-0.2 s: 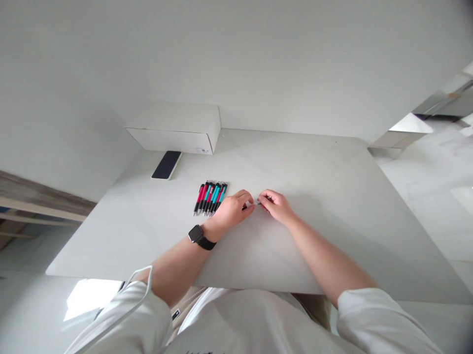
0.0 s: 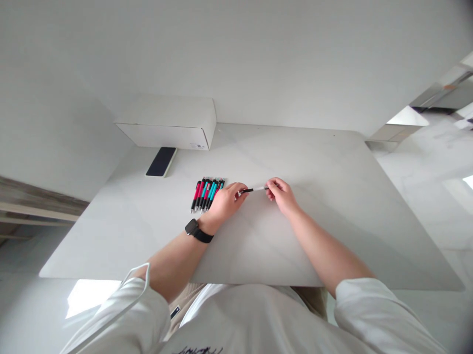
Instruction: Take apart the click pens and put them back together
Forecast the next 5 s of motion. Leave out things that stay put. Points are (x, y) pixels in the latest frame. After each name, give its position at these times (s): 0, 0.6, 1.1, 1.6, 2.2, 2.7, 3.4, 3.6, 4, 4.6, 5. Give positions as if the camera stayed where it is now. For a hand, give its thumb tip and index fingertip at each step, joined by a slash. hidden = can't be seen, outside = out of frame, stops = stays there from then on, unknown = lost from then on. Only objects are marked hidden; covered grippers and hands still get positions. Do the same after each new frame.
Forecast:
white pen barrel with black clicker: (259, 189) (256, 188) (257, 190) (256, 190) (255, 189) (255, 189) (256, 188) (255, 189) (255, 188) (261, 187) (276, 184)
right hand: (268, 183)/(266, 188) (268, 184)/(262, 186) (265, 186)/(261, 189) (264, 188)/(263, 190) (262, 191)/(262, 192) (262, 190)/(263, 188) (263, 189)/(263, 185) (264, 188)/(263, 190) (264, 188)/(264, 189) (267, 185)/(266, 183) (281, 178)/(280, 178)

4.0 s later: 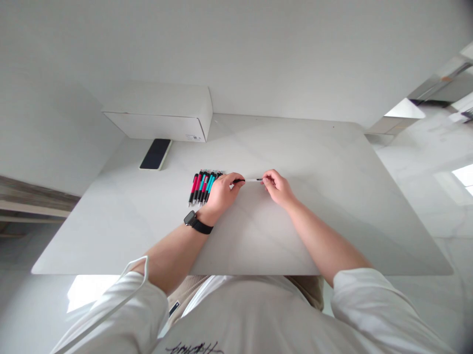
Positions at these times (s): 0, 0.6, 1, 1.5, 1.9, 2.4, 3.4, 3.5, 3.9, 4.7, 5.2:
white pen barrel with black clicker: (254, 180) (262, 179) (277, 175) (279, 178) (289, 160) (281, 182) stops
thin white ink refill: hidden hidden (252, 179) (252, 179) (253, 179) (253, 179) (254, 185) (254, 184) (257, 180) (277, 174) (263, 182)
right hand: (263, 180)/(263, 181) (266, 177)/(265, 176) (281, 171)/(280, 170) (279, 176)/(277, 175) (290, 163)/(291, 162) (274, 176)/(274, 171) (261, 185)/(260, 186) (263, 183)/(262, 184) (269, 177)/(268, 178) (286, 161)/(283, 166) (262, 169)/(266, 175)

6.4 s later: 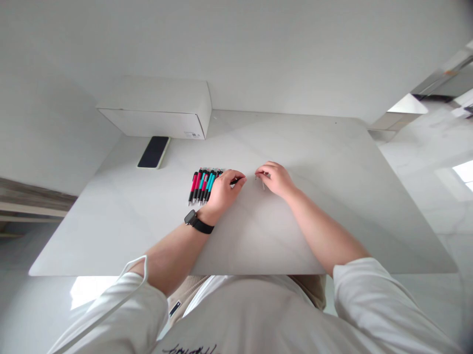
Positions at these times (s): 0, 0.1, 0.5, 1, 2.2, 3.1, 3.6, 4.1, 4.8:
black pen grip section: (236, 181) (236, 181) (239, 182) (244, 187) (252, 180) (253, 179) (259, 175) (260, 174) (262, 169)
silver cone pen tip: hidden hidden (233, 185) (237, 187) (244, 180) (243, 179) (239, 174) (233, 178) (234, 179)
left hand: (243, 179)/(244, 180) (244, 179)/(245, 180) (246, 181)/(247, 181) (253, 190)/(250, 179) (243, 179)/(244, 185) (243, 178)/(241, 187) (237, 176)/(238, 175) (230, 180)/(233, 179) (227, 176)/(233, 168)
right hand: (258, 174)/(256, 176) (257, 176)/(255, 177) (259, 174)/(256, 174) (251, 184)/(255, 192) (260, 180)/(259, 185) (258, 183)/(256, 180) (263, 178)/(262, 175) (263, 178)/(262, 174) (268, 171)/(267, 170)

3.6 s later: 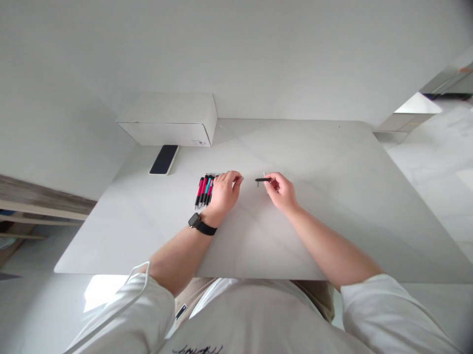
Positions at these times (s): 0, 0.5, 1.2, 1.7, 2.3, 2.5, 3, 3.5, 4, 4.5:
black pen grip section: (262, 180) (262, 179) (264, 174) (251, 183) stops
left hand: (241, 181)/(242, 181) (234, 185)/(237, 184) (231, 181)/(236, 174) (227, 180)/(234, 169) (236, 178)/(240, 176) (246, 186)/(244, 187) (257, 210)/(242, 216) (256, 214)/(243, 219) (254, 200)/(253, 204) (238, 186)/(239, 184)
right hand: (266, 183)/(265, 180) (266, 183)/(265, 179) (270, 176)/(269, 175) (250, 180)/(251, 181) (250, 173)/(254, 175) (261, 165)/(265, 173) (265, 210)/(271, 218) (265, 213)/(271, 219) (263, 210)/(268, 217) (260, 211)/(267, 217)

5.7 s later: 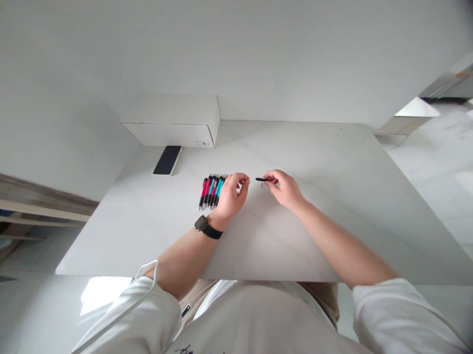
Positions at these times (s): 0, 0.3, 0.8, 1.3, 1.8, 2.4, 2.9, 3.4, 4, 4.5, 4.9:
black pen grip section: (262, 179) (263, 182) (262, 184) (260, 186) (261, 185) (261, 185) (262, 185) (261, 185) (255, 182) (252, 181) (255, 184)
left hand: (247, 183)/(248, 181) (252, 186)/(252, 185) (254, 186)/(254, 185) (254, 186)/(252, 191) (253, 188)/(253, 187) stops

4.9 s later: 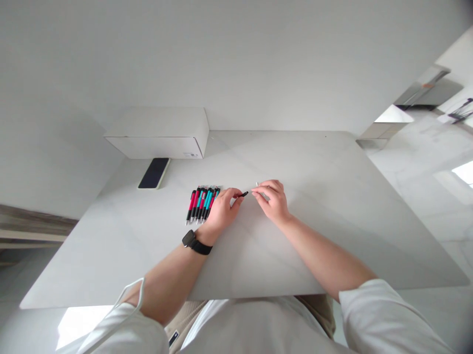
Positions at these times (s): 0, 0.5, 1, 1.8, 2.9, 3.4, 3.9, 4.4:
white pen barrel with black clicker: (273, 188) (273, 188) (273, 188) (273, 188) (273, 188) (273, 188) (275, 192) (258, 200)
black pen grip section: (243, 195) (245, 197) (242, 195) (238, 191) (242, 197) (242, 198) (248, 212) (249, 212)
thin white ink refill: (256, 185) (256, 185) (257, 190) (259, 185) (258, 191) (255, 193) (262, 214) (262, 215)
silver cone pen tip: hidden hidden hidden hidden (233, 204) (234, 205) (241, 212) (242, 212)
left hand: (241, 199)/(243, 197) (242, 200)/(245, 198) (241, 199)/(244, 195) (238, 196)/(239, 192) (244, 201)/(246, 198) (243, 202)/(248, 199) (248, 213)/(253, 208) (247, 204)/(247, 195)
right hand: (255, 193)/(253, 192) (254, 194)/(251, 193) (258, 196)/(261, 194) (265, 192)/(261, 189) (260, 194)/(259, 183) (273, 186)/(271, 175) (277, 192)/(273, 188) (263, 197)/(254, 194)

